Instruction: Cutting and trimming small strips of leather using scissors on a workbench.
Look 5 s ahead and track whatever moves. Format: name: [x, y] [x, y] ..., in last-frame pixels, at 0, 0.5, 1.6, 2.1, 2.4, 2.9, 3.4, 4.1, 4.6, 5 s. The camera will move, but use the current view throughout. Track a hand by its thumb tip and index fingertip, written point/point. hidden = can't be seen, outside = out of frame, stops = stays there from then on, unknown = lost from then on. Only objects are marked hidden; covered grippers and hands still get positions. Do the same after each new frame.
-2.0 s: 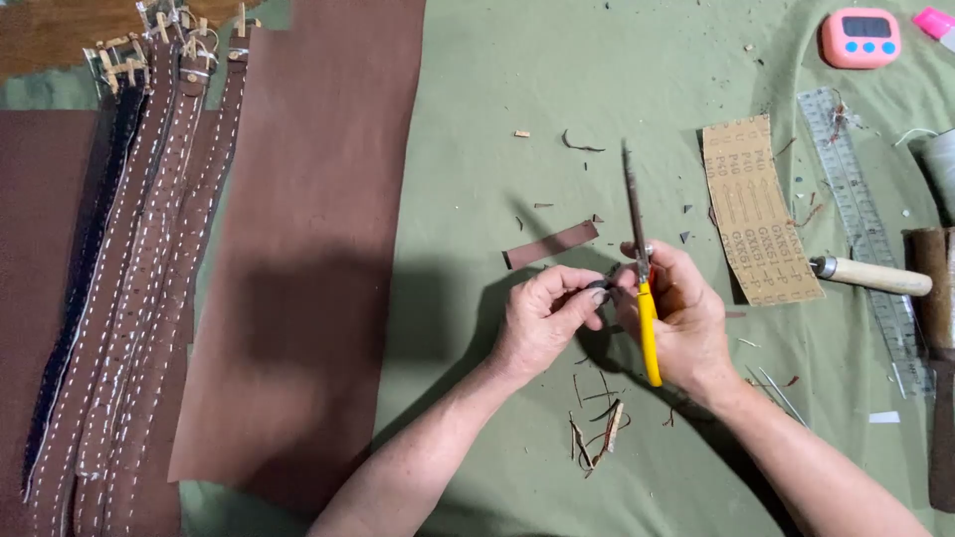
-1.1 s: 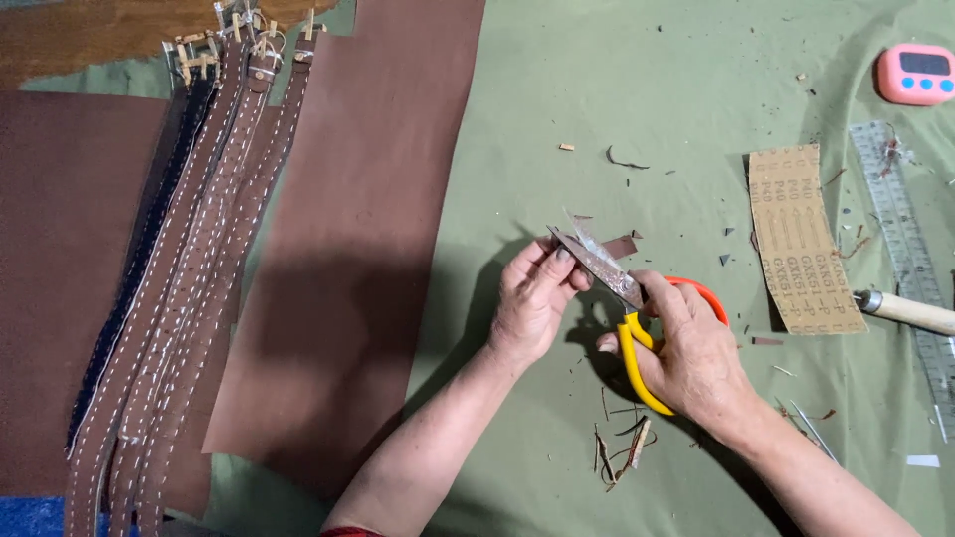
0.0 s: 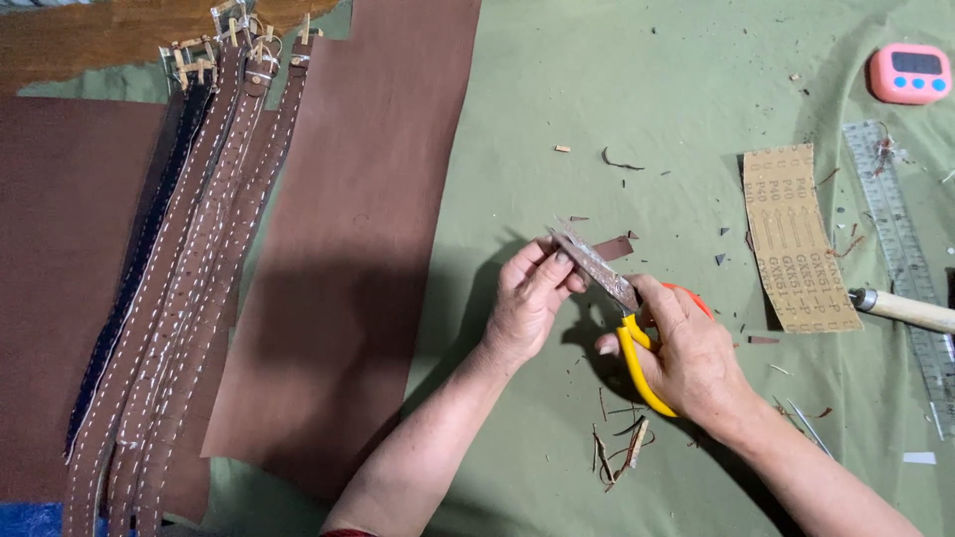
scissors with yellow and orange handles: [627, 304] [628, 303] [667, 271] [680, 271] [667, 282] [629, 303] [630, 304] [674, 273] [675, 277] [684, 280]
small dark brown leather piece: [561, 251] [565, 253] [624, 296] [636, 299] [616, 284] [566, 253] [566, 254] [599, 271] [629, 301] [633, 295]
left hand: [568, 251]/[570, 257] [568, 252]/[572, 258] [617, 301]/[624, 287] [631, 310]/[634, 292] [614, 288]/[619, 281] [571, 256]/[574, 258] [569, 256]/[571, 261] [603, 278]/[603, 275] [624, 308]/[627, 297] [632, 305]/[633, 297]
right hand: [602, 343]/[628, 285] [598, 347]/[630, 283] [638, 320]/[659, 255] [643, 314]/[662, 255] [641, 312]/[662, 261] [601, 347]/[630, 281] [608, 347]/[630, 291] [634, 318]/[654, 258] [643, 318]/[663, 260] [645, 315]/[669, 262]

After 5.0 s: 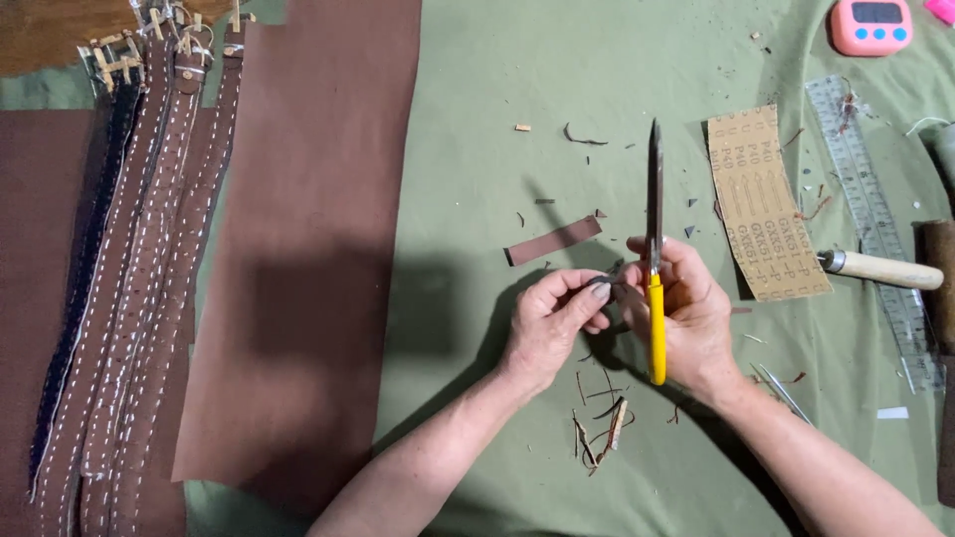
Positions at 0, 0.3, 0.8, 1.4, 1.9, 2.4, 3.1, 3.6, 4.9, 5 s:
scissors with yellow and orange handles: [654, 260] [614, 279] [601, 292] [604, 290] [599, 291] [605, 289] [646, 263] [654, 271] [600, 298] [601, 297]
small dark brown leather piece: [604, 279] [543, 240] [533, 244] [533, 240] [533, 245] [536, 239] [599, 286] [602, 283] [531, 250] [533, 249]
left hand: [604, 290]/[605, 280] [543, 244]/[553, 248] [535, 246]/[541, 252] [534, 245]/[539, 250] [534, 244]/[539, 249] [537, 242]/[542, 247] [595, 293]/[599, 288] [605, 289]/[605, 284] [535, 251]/[540, 254] [533, 252]/[539, 255]
right hand: [617, 298]/[637, 243] [583, 328]/[611, 268] [574, 341]/[601, 277] [586, 333]/[605, 284] [576, 348]/[599, 276] [587, 334]/[600, 282] [616, 298]/[636, 240] [616, 300]/[641, 246] [579, 347]/[599, 283] [577, 345]/[598, 285]

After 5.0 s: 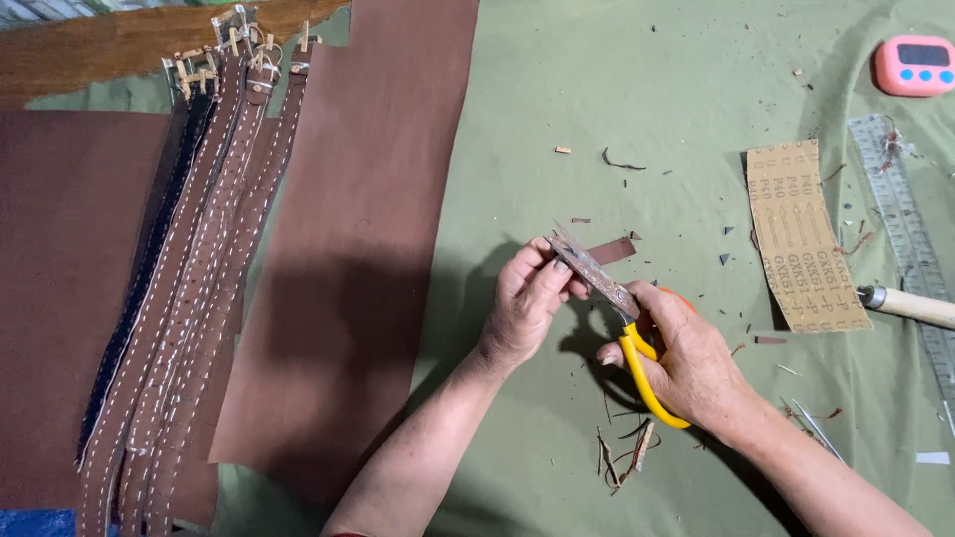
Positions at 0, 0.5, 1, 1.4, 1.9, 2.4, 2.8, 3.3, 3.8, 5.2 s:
scissors with yellow and orange handles: [627, 310] [626, 310] [632, 305] [634, 302] [636, 304] [697, 263] [685, 279] [661, 296] [625, 306] [616, 312]
small dark brown leather piece: [563, 258] [562, 258] [567, 253] [567, 256] [569, 254] [598, 272] [631, 299] [624, 299] [557, 253] [558, 265]
left hand: [564, 260]/[569, 265] [562, 261]/[569, 266] [566, 257]/[571, 264] [569, 259]/[572, 263] [570, 257]/[577, 263] [601, 280]/[605, 281] [634, 306]/[630, 302] [623, 302]/[624, 299] [561, 254]/[569, 261] [563, 265]/[571, 272]
right hand: [601, 355]/[624, 299] [598, 354]/[625, 299] [610, 352]/[633, 294] [604, 358]/[635, 289] [622, 350]/[631, 299] [648, 306]/[679, 246] [641, 318]/[664, 263] [638, 328]/[657, 275] [593, 357]/[625, 288] [595, 354]/[619, 293]

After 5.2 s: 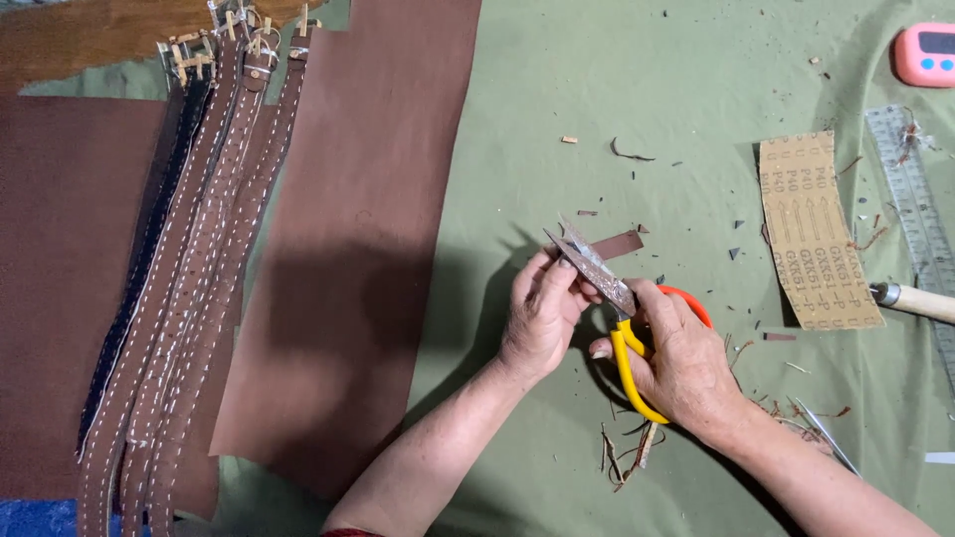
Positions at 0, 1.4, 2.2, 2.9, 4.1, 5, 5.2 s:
scissors with yellow and orange handles: [624, 306] [678, 275] [636, 297] [631, 306] [676, 274] [681, 253] [680, 251]
small dark brown leather piece: [566, 258] [632, 293] [565, 245] [564, 255] [580, 253] [636, 296] [638, 297]
left hand: [571, 258]/[578, 266] [635, 306]/[628, 273] [564, 247]/[573, 249] [568, 256]/[574, 263] [575, 257]/[583, 254] [636, 296]/[636, 282] [641, 300]/[644, 283]
right hand: [602, 348]/[627, 287] [649, 318]/[670, 258] [601, 347]/[638, 276] [605, 344]/[632, 281] [646, 317]/[668, 262] [646, 306]/[657, 260] [643, 311]/[653, 261]

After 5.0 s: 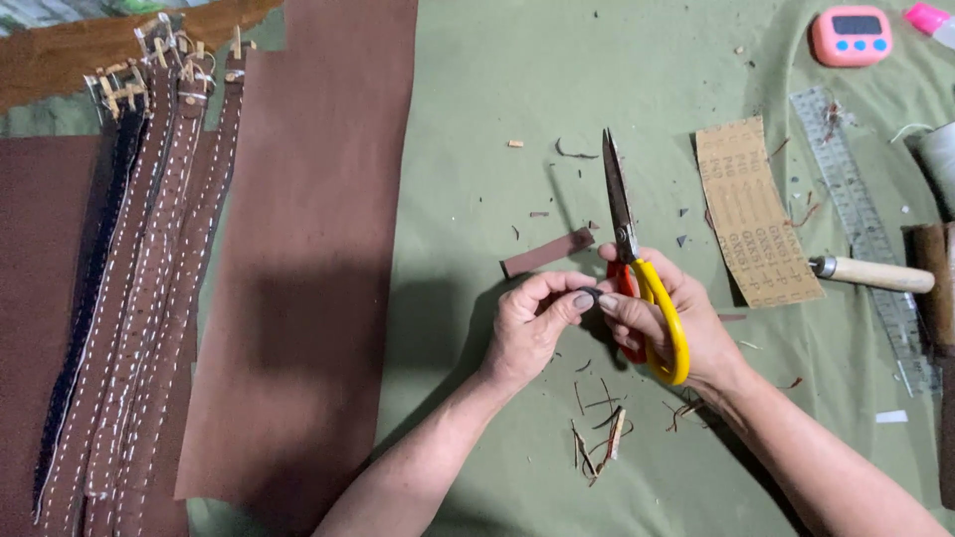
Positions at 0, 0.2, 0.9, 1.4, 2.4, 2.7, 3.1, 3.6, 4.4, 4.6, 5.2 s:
scissors with yellow and orange handles: [628, 248] [627, 246] [648, 239] [656, 232] [656, 243] [648, 253] [654, 243] [650, 254] [645, 255] [645, 256] [632, 265]
right hand: [601, 304]/[607, 256] [598, 308]/[603, 258] [614, 292]/[619, 247] [618, 284]/[627, 240] [612, 298]/[628, 242] [609, 301]/[624, 246] [613, 299]/[627, 244] [606, 301]/[623, 248] [608, 307]/[622, 253] [608, 303]/[622, 251] [606, 317]/[616, 256]

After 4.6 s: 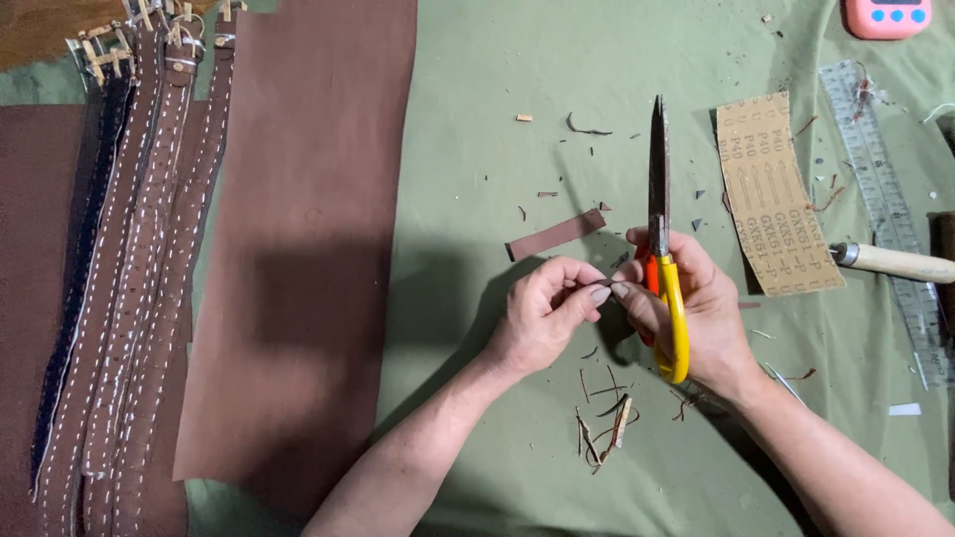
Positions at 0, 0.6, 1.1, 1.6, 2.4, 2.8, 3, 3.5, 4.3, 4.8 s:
scissors with yellow and orange handles: [660, 242] [645, 251] [612, 273] [595, 286] [595, 291] [594, 293] [595, 291] [652, 253] [663, 242] [605, 284]
small dark brown leather piece: [604, 282] [605, 284] [530, 232] [523, 237] [527, 247] [529, 250] [532, 249] [565, 253] [606, 279] [539, 243]
left hand: [602, 291]/[600, 279] [604, 289]/[607, 270] [533, 236]/[539, 237] [528, 239]/[532, 242] [534, 245]/[538, 248] [537, 250]/[541, 257] [539, 249]/[544, 249] [568, 261]/[568, 251] [604, 292]/[602, 279] [538, 245]/[537, 243]
right hand: [619, 290]/[636, 236] [616, 305]/[629, 241] [574, 326]/[612, 251] [570, 334]/[596, 259] [582, 334]/[596, 264] [585, 333]/[596, 265] [583, 328]/[597, 269] [619, 298]/[646, 236] [619, 286]/[637, 237] [577, 338]/[606, 260]

